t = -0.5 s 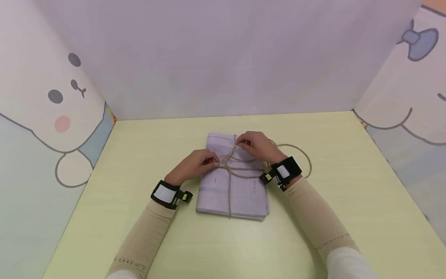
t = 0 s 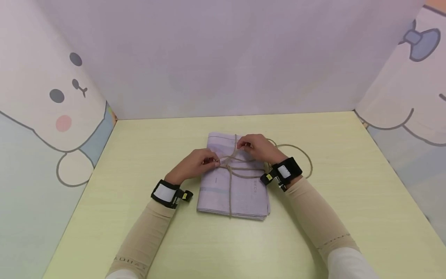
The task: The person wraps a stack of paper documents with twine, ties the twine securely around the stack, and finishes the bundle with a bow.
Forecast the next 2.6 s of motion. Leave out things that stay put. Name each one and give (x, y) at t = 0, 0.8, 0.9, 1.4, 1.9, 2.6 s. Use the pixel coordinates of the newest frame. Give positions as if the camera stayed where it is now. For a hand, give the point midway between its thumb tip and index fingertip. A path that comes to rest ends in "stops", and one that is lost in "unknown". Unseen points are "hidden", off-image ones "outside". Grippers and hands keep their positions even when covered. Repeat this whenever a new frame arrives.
right hand: (242, 148) (237, 150) (236, 152) (236, 158) (233, 157) (266, 131)

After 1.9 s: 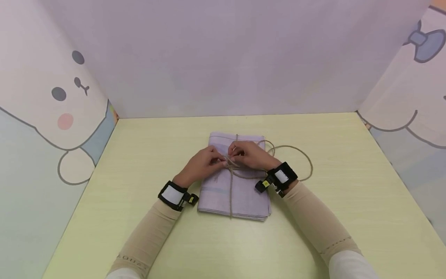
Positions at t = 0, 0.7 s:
right hand: (234, 157) (267, 131)

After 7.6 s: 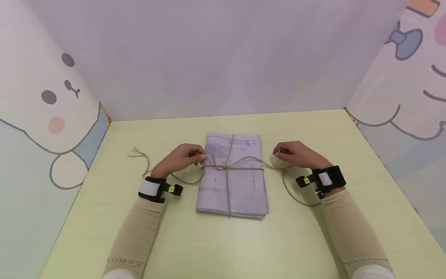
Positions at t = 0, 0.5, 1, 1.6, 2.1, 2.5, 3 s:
left hand: (208, 158) (217, 149) (216, 161) (218, 165) (221, 163) stops
right hand: (277, 155) (276, 156) (276, 156) (275, 157) (273, 161) (266, 167) (271, 166)

